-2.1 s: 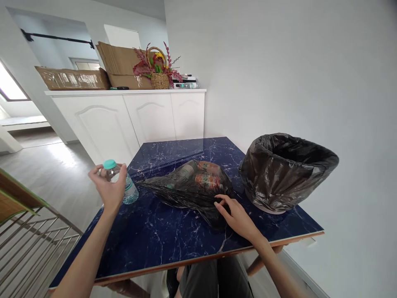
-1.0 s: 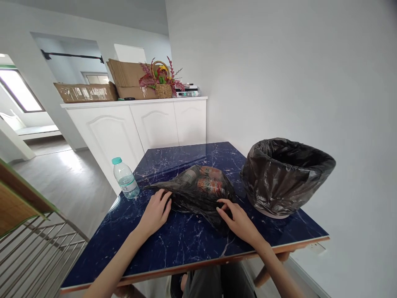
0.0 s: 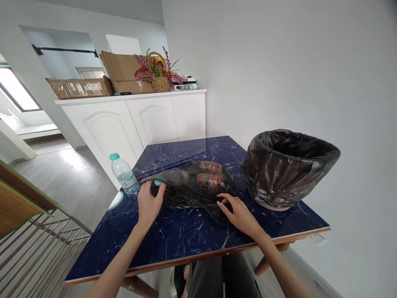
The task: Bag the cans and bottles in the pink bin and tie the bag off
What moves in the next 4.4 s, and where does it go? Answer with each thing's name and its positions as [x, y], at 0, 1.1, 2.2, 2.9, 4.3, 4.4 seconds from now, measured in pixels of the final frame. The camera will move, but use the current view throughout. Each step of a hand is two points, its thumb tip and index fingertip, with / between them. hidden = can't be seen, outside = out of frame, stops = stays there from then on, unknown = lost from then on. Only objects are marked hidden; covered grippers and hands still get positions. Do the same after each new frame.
clear water bottle with teal cap: [171, 179] hidden [118, 186] stops
orange soda can: [210, 180] [210, 180] [210, 180] [207, 180] [100, 217] [100, 217]
black plastic bag: [192, 190] [191, 195] [202, 193] [201, 196] [199, 198] [200, 199]
right hand: [219, 204]/[217, 198] [219, 204]/[216, 199] [233, 195]/[232, 196] [235, 193]/[237, 182] [230, 201]/[229, 194] [230, 201]/[229, 194]

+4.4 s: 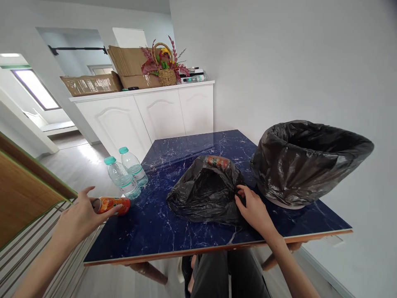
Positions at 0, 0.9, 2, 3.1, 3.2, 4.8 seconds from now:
orange soda can: [217, 162] [217, 162] hidden [185, 130] [175, 142] [147, 164]
black plastic bag: [206, 193] [205, 192] [211, 181] [206, 191] [208, 192] [209, 193]
left hand: [120, 201]/[93, 186] [128, 195]/[92, 178] [222, 166]/[221, 154] [191, 145]/[185, 128] [179, 153]/[176, 137] [193, 176]/[195, 176]
right hand: [237, 195]/[236, 189] [237, 195]/[236, 188] [241, 187]/[242, 177] [241, 191]/[243, 181] [241, 191]/[243, 182] [232, 195]/[229, 182]

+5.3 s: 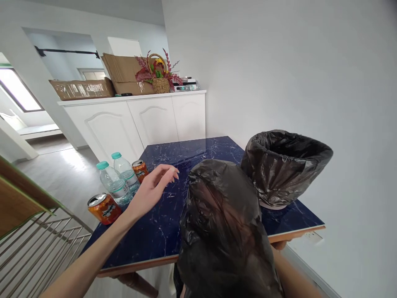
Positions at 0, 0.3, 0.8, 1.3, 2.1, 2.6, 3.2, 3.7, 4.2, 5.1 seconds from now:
black plastic bag: [209, 216] [214, 227] [195, 212] [199, 214] [199, 219] [196, 213] [193, 203] [194, 204] [195, 205] [199, 213]
left hand: [180, 179]/[181, 180] [189, 185]/[185, 187] [170, 181]/[165, 173] [182, 216]/[183, 189] [175, 206]/[173, 190] [172, 214]/[177, 199] [164, 211]/[167, 201] [171, 227]/[178, 207] [167, 246]/[173, 213] [179, 222]/[185, 204]

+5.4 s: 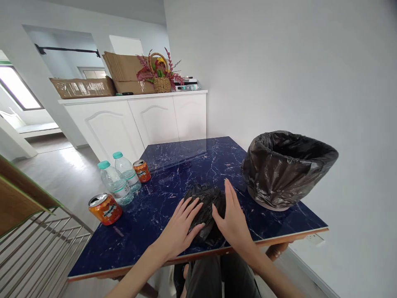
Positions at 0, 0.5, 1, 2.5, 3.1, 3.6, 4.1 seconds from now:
black plastic bag: [206, 211] [204, 211] [203, 212] [200, 207] [204, 207] [214, 177] [226, 166]
left hand: [201, 226]/[204, 203] [195, 229]/[200, 208] [187, 230]/[188, 214] [195, 220]/[200, 200] [184, 205]/[186, 192] [181, 202]/[181, 194] [183, 203]/[183, 196]
right hand: [213, 203]/[219, 182] [205, 212]/[205, 195] [217, 221]/[210, 221] [205, 212]/[201, 198] [187, 248]/[195, 220] [207, 191]/[210, 184] [229, 171]/[233, 165]

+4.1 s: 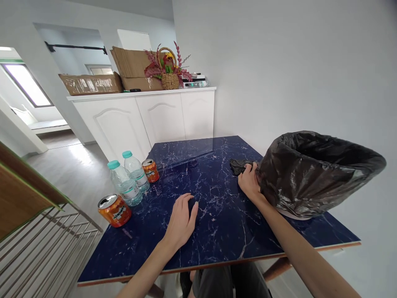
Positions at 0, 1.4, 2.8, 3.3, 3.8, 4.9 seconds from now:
pink bin with black liner: [311, 174] [311, 174] [311, 174] [311, 174] [311, 174] [295, 179]
left hand: [196, 205]/[195, 198] [189, 197]/[190, 187] [189, 197]/[189, 186] [189, 197]/[189, 187] stops
right hand: [242, 172]/[246, 165] [226, 199]/[230, 186] [227, 199]/[230, 187] [227, 200]/[230, 188] [227, 202]/[227, 190] [305, 179]/[302, 171]

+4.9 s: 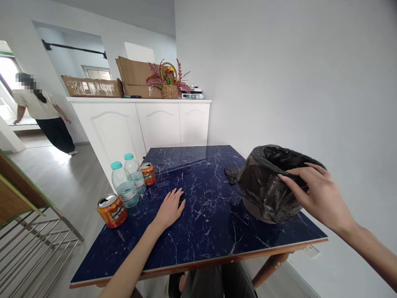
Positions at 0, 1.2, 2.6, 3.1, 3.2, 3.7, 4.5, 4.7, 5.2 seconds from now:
clear water bottle with teal cap: [135, 175] [135, 175] [135, 175] [135, 175] [135, 175] [136, 172] [228, 156] hidden hidden
clear water bottle with teal cap: [125, 185] [125, 185] [194, 154] [201, 182] [201, 182] [201, 182] hidden hidden hidden
pink bin with black liner: [277, 184] [214, 181] stops
left hand: [185, 201]/[185, 193] [181, 211]/[186, 203] [193, 138]/[197, 118] [170, 145]/[170, 142] [152, 143]/[148, 138] [137, 155]/[132, 150] [222, 147]/[225, 135] [179, 125]/[185, 123] [163, 162]/[154, 156]
right hand: [283, 181]/[281, 176] [245, 204]/[242, 205] [244, 203]/[240, 205] [244, 203]/[240, 206] [243, 204]/[240, 206] [243, 204]/[240, 206] [245, 202]/[241, 205] stops

